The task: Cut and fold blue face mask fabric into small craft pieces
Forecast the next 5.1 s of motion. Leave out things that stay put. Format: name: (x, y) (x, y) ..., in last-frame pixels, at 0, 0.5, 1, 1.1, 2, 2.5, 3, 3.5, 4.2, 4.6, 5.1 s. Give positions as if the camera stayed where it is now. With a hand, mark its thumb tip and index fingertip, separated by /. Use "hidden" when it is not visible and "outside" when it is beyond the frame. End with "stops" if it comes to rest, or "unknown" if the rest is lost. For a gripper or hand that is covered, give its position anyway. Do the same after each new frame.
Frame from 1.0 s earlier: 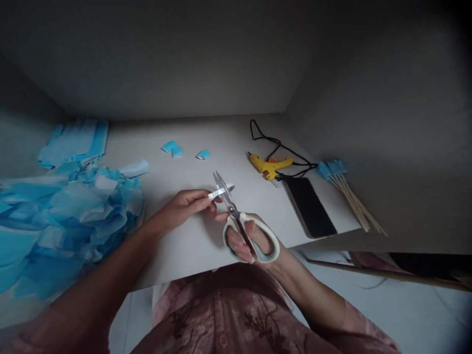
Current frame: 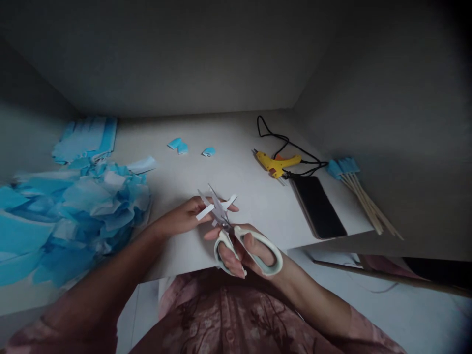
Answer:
white-handled scissors: (232, 233) (223, 239) (224, 239) (222, 241) (250, 236) (244, 236) (242, 226) (243, 233) (238, 242) (235, 241) (250, 244)
thin roll of white tape: (225, 205) (230, 201) (226, 201) (224, 203) (217, 190) (221, 192) (227, 199) (231, 202) (229, 221) (219, 207) (212, 191)
left hand: (224, 214)/(232, 218) (222, 209)/(225, 208) (215, 195)/(220, 205) (206, 186)/(224, 207) (208, 196)/(226, 182) (216, 197)/(229, 186) (222, 209)/(228, 206) (217, 206)/(230, 203) (212, 189)/(220, 217) (221, 203)/(216, 214) (207, 176)/(219, 185)
right hand: (249, 234)/(208, 243) (231, 243)/(199, 246) (215, 257)/(201, 242) (219, 258)/(203, 246) (266, 250)/(225, 235) (255, 243)/(225, 238) (252, 228)/(220, 234) (254, 232)/(221, 240) (246, 252)/(217, 253) (228, 260)/(218, 250) (258, 262)/(226, 241)

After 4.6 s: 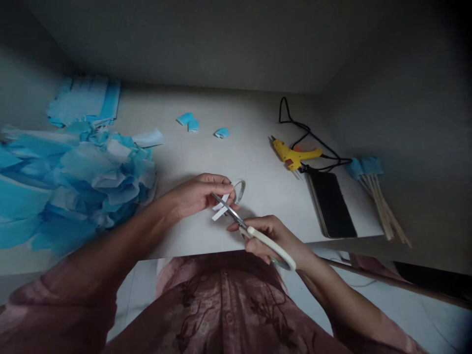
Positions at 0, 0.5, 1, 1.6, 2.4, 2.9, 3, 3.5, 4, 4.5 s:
white-handled scissors: (247, 230) (267, 236) (260, 230) (261, 221) (261, 218) (261, 219) (261, 220) (259, 219) (260, 224) (264, 226)
thin roll of white tape: (235, 194) (226, 175) (232, 179) (235, 182) (240, 187) (237, 184) (237, 184) (240, 188) (241, 190) (242, 192)
left hand: (237, 190)/(229, 200) (223, 158)/(235, 170) (229, 172)/(242, 174) (231, 178)/(241, 190) (235, 189)/(226, 202) (230, 180)/(243, 188) (231, 182)/(243, 187) (237, 191)/(229, 203) (235, 197)/(222, 207) (232, 183)/(246, 202)
right hand: (240, 250)/(226, 237) (278, 258)/(238, 230) (276, 239)/(233, 226) (276, 226)/(233, 225) (279, 224)/(234, 223) (281, 226)/(234, 226) (281, 227)/(233, 226) (281, 222)/(232, 226) (276, 215)/(227, 233) (278, 228)/(235, 232)

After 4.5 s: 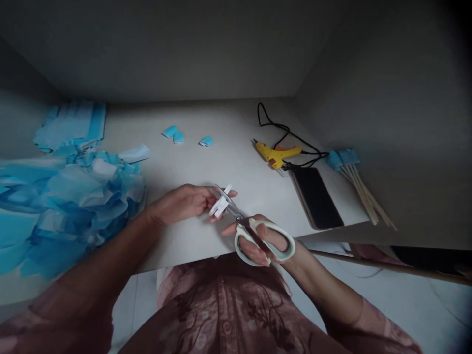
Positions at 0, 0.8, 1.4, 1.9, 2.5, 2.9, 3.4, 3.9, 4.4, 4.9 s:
white-handled scissors: (247, 225) (224, 266) (252, 227) (248, 222) (248, 225) (244, 238) (231, 278) (278, 205) (263, 195) (243, 196)
thin roll of white tape: (223, 195) (211, 190) (219, 184) (223, 190) (225, 195) (219, 200) (214, 197) (225, 175) (236, 157) (237, 157)
left hand: (212, 187)/(230, 204) (214, 177)/(211, 190) (215, 186)/(229, 179) (219, 188)/(231, 198) (214, 195)/(232, 202) (222, 197)/(216, 207) (218, 190)/(215, 199) (214, 163)/(220, 174) (253, 172)/(253, 160) (231, 221)/(236, 204)
right hand: (259, 224)/(222, 234) (222, 306)/(201, 270) (265, 233)/(223, 232) (259, 223)/(221, 229) (261, 224)/(226, 237) (248, 239)/(222, 254) (215, 299)/(225, 285) (289, 208)/(273, 197) (288, 203)/(266, 204) (258, 205)/(246, 200)

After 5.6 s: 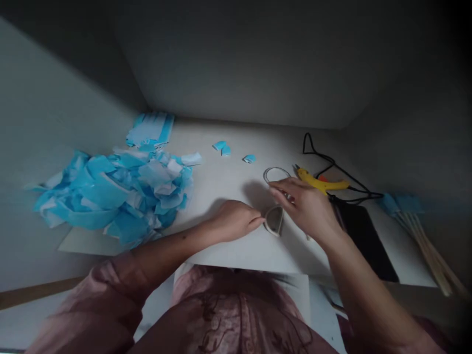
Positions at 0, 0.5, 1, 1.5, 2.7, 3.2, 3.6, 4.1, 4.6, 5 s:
blue and white mask fabric square: (190, 159) (191, 159) (239, 163) (265, 173) (313, 159) (310, 161) (293, 165) (291, 166) (297, 164) (295, 165)
small folded blue fabric piece: (219, 146) (219, 146) (219, 146) (219, 146) (219, 146) (219, 146) (219, 146) (219, 146) (233, 205) hidden
small folded blue fabric piece: (249, 158) (249, 158) (249, 158) (249, 158) (249, 158) (245, 185) (247, 204) stops
left hand: (262, 220)/(252, 227) (263, 226)/(261, 221) (262, 200)/(254, 221) (263, 178)/(259, 176) (234, 146)/(232, 139) (245, 194)/(248, 188) (222, 192)/(226, 184) (188, 184)/(191, 175) (235, 210)/(241, 198) (248, 216)/(256, 203)
right hand: (273, 190)/(268, 185) (198, 164)/(195, 164) (244, 166)/(246, 169) (266, 184)/(269, 189) (315, 159)/(317, 166) (315, 158)/(312, 166) (298, 162)/(295, 165) (295, 162)/(294, 166) (302, 161)/(298, 164) (300, 162)/(299, 167)

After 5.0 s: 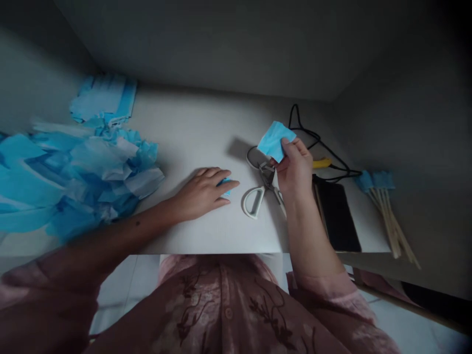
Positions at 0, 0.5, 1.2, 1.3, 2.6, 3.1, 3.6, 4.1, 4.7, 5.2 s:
blue and white mask fabric square: (277, 142) (277, 141) (250, 156) (251, 159) (224, 158) (224, 161) (225, 162) (231, 154) (224, 155) (225, 159)
left hand: (226, 199)/(235, 185) (229, 196)/(237, 174) (233, 169)/(239, 160) (240, 172)/(244, 155) (227, 168)/(228, 148) (225, 166)/(230, 153) (228, 173)/(227, 149) (234, 170)/(230, 168) (224, 159)/(221, 169) (227, 166)/(223, 179)
right hand: (282, 137)/(282, 144) (282, 136)/(283, 141) (257, 149)/(253, 153) (253, 152)/(247, 155) (250, 161)/(245, 145) (236, 166)/(238, 166) (235, 167)/(237, 145) (232, 168)/(236, 137) (235, 173)/(229, 150) (231, 168)/(234, 169)

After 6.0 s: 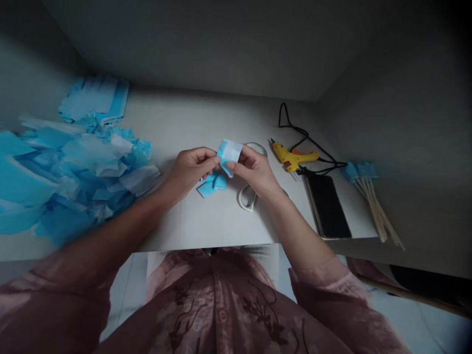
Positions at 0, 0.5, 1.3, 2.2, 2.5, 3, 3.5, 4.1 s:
blue and white mask fabric square: (229, 155) (229, 158) (229, 169) (226, 162) (227, 156) (227, 160) (224, 156) (224, 156)
left hand: (221, 160)/(219, 164) (222, 161)/(220, 170) (226, 163)/(222, 174) (220, 160)/(221, 161) (222, 164)/(218, 167) (226, 167)/(222, 174) (222, 160)/(217, 169) (223, 164)/(218, 172)
right hand: (225, 163)/(224, 155) (225, 162)/(225, 160) (229, 163)/(229, 165) (220, 165)/(221, 146) (225, 161)/(226, 144) (225, 161)/(224, 149) (227, 168)/(223, 163) (226, 162)/(230, 153)

